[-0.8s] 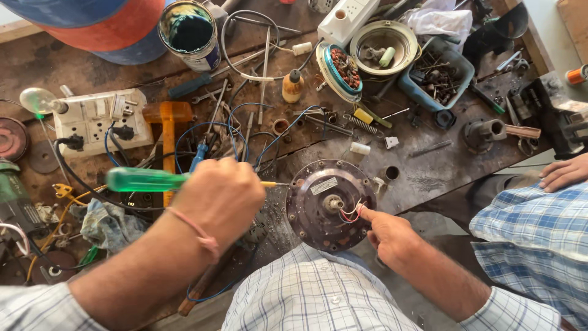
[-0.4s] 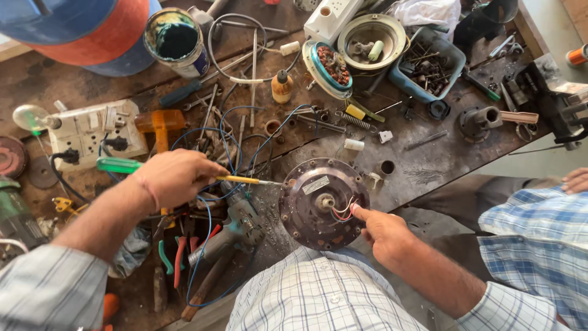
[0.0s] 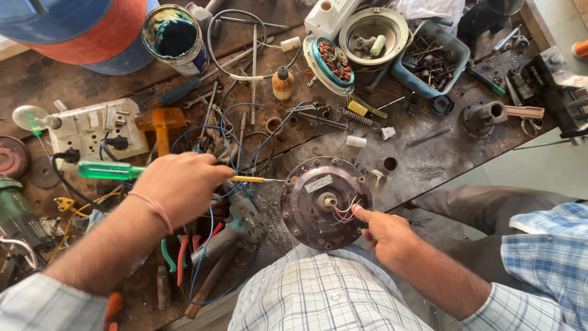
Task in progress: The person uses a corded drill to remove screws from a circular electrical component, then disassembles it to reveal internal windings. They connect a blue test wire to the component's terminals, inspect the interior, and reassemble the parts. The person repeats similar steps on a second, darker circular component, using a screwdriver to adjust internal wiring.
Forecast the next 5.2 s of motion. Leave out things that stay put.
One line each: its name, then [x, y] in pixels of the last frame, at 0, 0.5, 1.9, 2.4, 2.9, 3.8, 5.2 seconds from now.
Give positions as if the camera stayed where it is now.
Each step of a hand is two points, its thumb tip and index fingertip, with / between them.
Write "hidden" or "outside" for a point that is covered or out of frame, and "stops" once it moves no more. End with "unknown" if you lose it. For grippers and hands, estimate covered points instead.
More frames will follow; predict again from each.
long screwdriver with green handle and yellow shaft: [182, 176] [189, 183] [341, 210] [330, 149] [370, 213] [438, 244] [470, 237]
small green-handled screwdriver: hidden hidden hidden hidden hidden [244, 155] [243, 195]
left hand: [211, 188]/[227, 177] [214, 194]/[236, 179] [336, 213]/[334, 203] [354, 161]/[358, 159] [370, 235]/[379, 210] [249, 162]/[252, 158] [238, 203]/[260, 190]
right hand: [355, 207]/[359, 216] [357, 206]/[361, 215] [372, 203]/[364, 210] [393, 199]/[383, 205] [401, 189]/[391, 195] [458, 246]/[452, 243] [473, 227]/[464, 226]

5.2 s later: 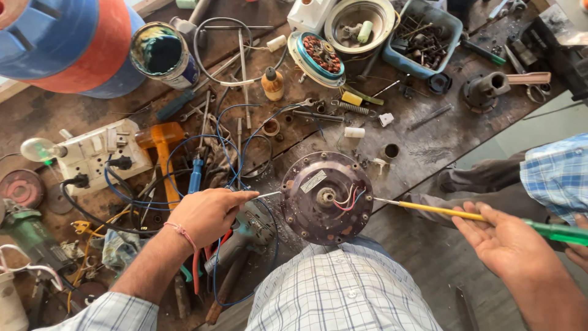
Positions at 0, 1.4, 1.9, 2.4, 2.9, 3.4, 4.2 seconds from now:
long screwdriver with green handle and yellow shaft: [482, 218] [493, 214] [496, 208] [493, 202] [484, 199] [502, 198] [493, 220]
small green-handled screwdriver: [241, 200] [231, 201] [237, 199] [225, 198] [229, 201] [238, 203] [227, 202]
left hand: [237, 208]/[257, 192] [249, 205]/[247, 210] [236, 207]/[259, 198] [245, 203]/[247, 209] [248, 208]/[246, 213] [237, 211]/[258, 200] [247, 206]/[243, 213]
right hand: [485, 208]/[475, 207] [461, 197]/[451, 189] [472, 198]/[464, 183] [458, 186]/[448, 180] [449, 183]/[435, 180] [469, 190]/[465, 177] [458, 203]/[446, 196]

